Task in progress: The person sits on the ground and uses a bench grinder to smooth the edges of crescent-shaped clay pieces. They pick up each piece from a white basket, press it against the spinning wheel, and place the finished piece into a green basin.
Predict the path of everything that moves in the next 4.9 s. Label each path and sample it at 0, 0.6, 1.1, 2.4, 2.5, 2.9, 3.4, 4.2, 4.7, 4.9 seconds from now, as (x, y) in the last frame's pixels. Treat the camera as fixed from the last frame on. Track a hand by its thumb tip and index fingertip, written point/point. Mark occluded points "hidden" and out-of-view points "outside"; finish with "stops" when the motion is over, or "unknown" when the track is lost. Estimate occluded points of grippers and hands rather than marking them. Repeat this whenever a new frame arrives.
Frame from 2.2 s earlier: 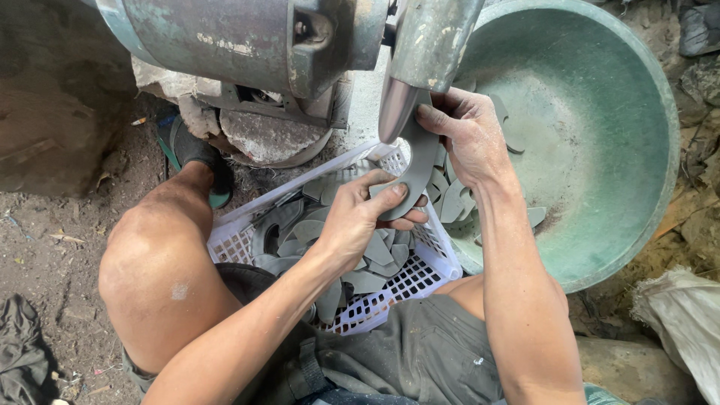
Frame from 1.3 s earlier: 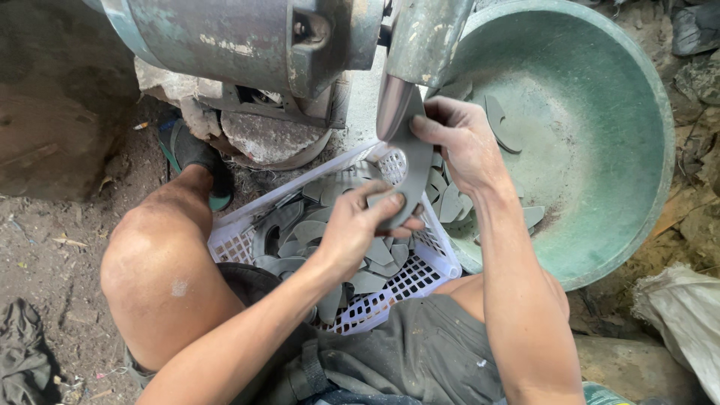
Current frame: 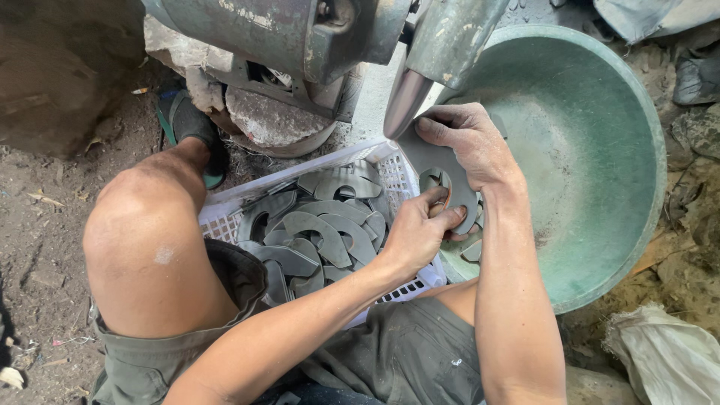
gray crescent piece with orange-striped edge: (443, 161) (445, 155) (437, 162) (440, 181) (439, 188) (429, 203) (417, 213) (392, 239) (388, 239) (399, 238)
left hand: (461, 209)/(461, 194) (463, 203)/(459, 185) (432, 211)/(439, 210) (390, 210)/(388, 184) (397, 215)/(400, 200) (385, 180)/(392, 210) (411, 227)/(417, 189) (384, 215)/(394, 226) (383, 218)/(385, 228) (384, 216)/(386, 223)
right hand: (419, 128)/(411, 116) (422, 117)/(414, 108) (427, 112)/(417, 112) (468, 173)/(464, 147) (471, 164)/(467, 138) (433, 209)/(429, 188) (437, 196)/(412, 188) (410, 222)/(394, 270) (410, 277)/(394, 232) (414, 246)/(400, 226)

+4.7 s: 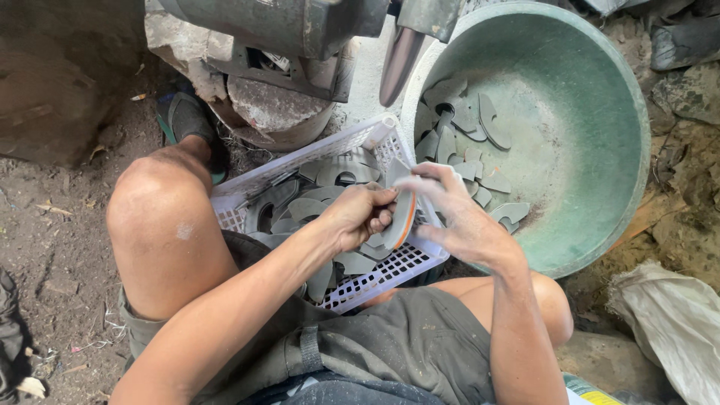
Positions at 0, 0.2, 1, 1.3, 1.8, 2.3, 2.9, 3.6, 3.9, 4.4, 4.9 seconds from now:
gray crescent piece with orange-striped edge: (399, 208) (411, 202) (439, 132) (439, 130) (435, 127) (434, 128) (455, 129) (444, 124) (443, 121) (441, 121) (437, 131)
left hand: (392, 189)/(395, 198) (393, 185)/(396, 192) (438, 157)/(448, 165) (437, 154)/(447, 161) (435, 149)/(445, 158) (431, 153)/(441, 160) (451, 176)/(421, 140) (504, 129)/(507, 125) (507, 126)/(506, 137) (505, 134)/(509, 141) (483, 155)/(495, 162)
right hand: (426, 234)/(407, 191) (426, 204)/(412, 185) (420, 81)/(410, 81) (419, 75)/(408, 79) (417, 69)/(405, 75) (415, 70)/(405, 78) (461, 89)/(456, 95) (436, 89)/(429, 81) (434, 86)/(431, 79) (431, 83)/(428, 75) (427, 82)/(424, 87)

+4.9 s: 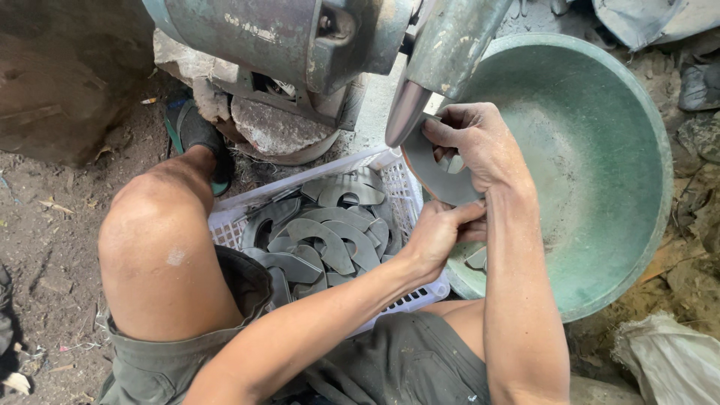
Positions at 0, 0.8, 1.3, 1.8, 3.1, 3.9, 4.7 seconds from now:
gray crescent piece with orange-striped edge: (431, 175) (408, 165) (411, 153) (410, 152) (414, 140) (410, 155) (422, 178)
left hand: (479, 204)/(491, 212) (426, 207)/(428, 225) (425, 192)/(426, 209) (422, 193)/(424, 209) (414, 169)/(401, 189) (418, 194)/(420, 208) (461, 216)/(469, 226)
right hand: (423, 127)/(421, 130) (437, 109)/(428, 122) (447, 95)/(434, 112) (446, 97)/(433, 118) (468, 84)/(447, 106) (449, 100)/(433, 115) (424, 122)/(421, 139)

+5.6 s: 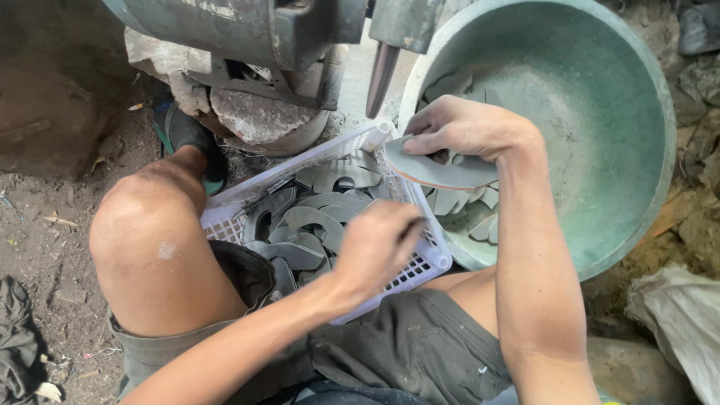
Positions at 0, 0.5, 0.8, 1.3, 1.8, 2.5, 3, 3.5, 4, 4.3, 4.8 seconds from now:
gray crescent piece with orange-striped edge: (436, 172) (402, 155) (388, 143) (373, 124) (372, 120) (379, 133) (467, 175) hidden hidden hidden hidden
gray crescent piece: hidden hidden hidden hidden hidden hidden hidden (363, 210) (395, 157) (375, 149) (371, 142)
left hand: (422, 227)/(422, 216) (363, 201)/(362, 191) (367, 195)/(372, 183) (360, 145)/(371, 148) (359, 138)/(370, 143) (352, 162)/(352, 150) (352, 223)/(349, 212) (365, 224)/(363, 204) (395, 191)/(400, 195) (385, 174)/(396, 180) (386, 162)/(398, 171)
right hand: (409, 149)/(407, 144) (465, 117)/(455, 113) (413, 126)/(410, 116) (390, 112)/(388, 98) (388, 107)/(387, 93) (419, 113)/(412, 107) (437, 200)/(458, 177) (468, 145)/(472, 150) (423, 130)/(410, 130) (391, 118)/(383, 114) (381, 103)/(375, 103)

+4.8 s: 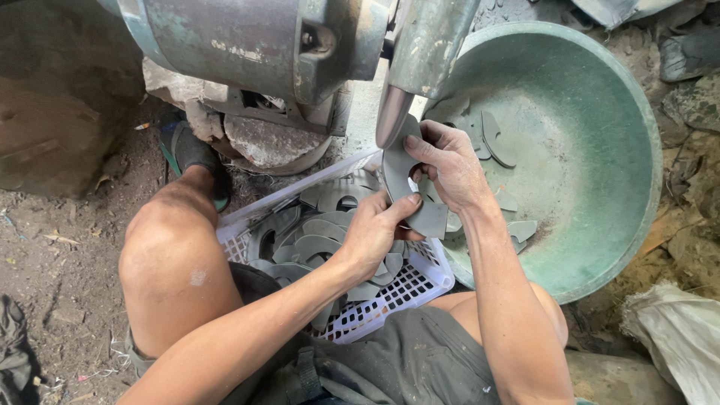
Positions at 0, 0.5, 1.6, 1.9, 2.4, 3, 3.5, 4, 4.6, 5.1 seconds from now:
gray crescent piece: (398, 175) (402, 169) (401, 171) (394, 186) (411, 196) (421, 173) (420, 159) (422, 148) (421, 159) (428, 176)
left hand: (414, 195)/(423, 202) (416, 181)/(424, 191) (414, 185)/(422, 193) (411, 207)/(420, 214) (412, 218)/(416, 206) (398, 204)/(410, 203) (395, 184)/(405, 185) (395, 170)/(407, 170) (395, 184)/(406, 186) (410, 226)/(408, 216)
right hand: (409, 139)/(402, 138) (416, 123)/(408, 124) (414, 126)/(407, 130) (406, 153)/(398, 153) (454, 151)/(430, 152) (424, 142)/(414, 133) (419, 121)/(412, 115) (421, 105)/(412, 98) (419, 123)/(412, 120) (444, 148)/(425, 148)

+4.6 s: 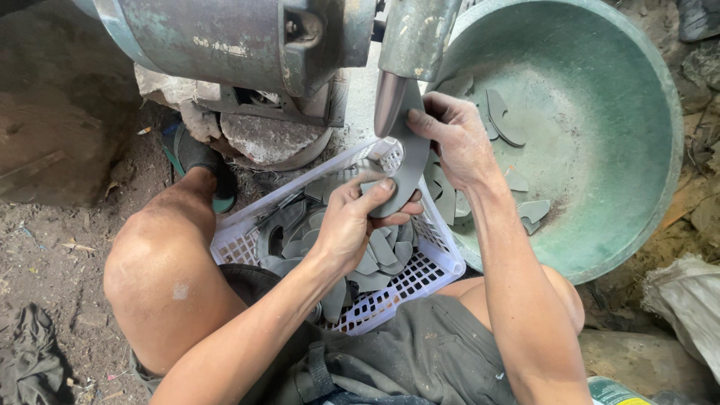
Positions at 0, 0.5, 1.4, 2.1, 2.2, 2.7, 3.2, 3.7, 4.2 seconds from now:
gray crescent piece: (414, 153) (422, 170) (439, 162) (440, 151) (443, 153) (420, 155) (427, 138) (417, 185) (442, 182)
left hand: (388, 181)/(401, 181) (406, 222)/(405, 211) (467, 204)/(468, 194) (467, 193)/(469, 185) (459, 198)/(467, 193) (408, 197)/(416, 193) (407, 179)/(413, 171) (402, 185)/(413, 192) (437, 212)/(438, 218)
right hand: (409, 116)/(402, 112) (437, 140)/(418, 141) (413, 133)/(401, 129) (413, 119)/(403, 118) (415, 115)/(403, 113) (418, 108)/(408, 113) (430, 90)/(415, 91) (436, 205)/(423, 160) (427, 144)/(416, 134)

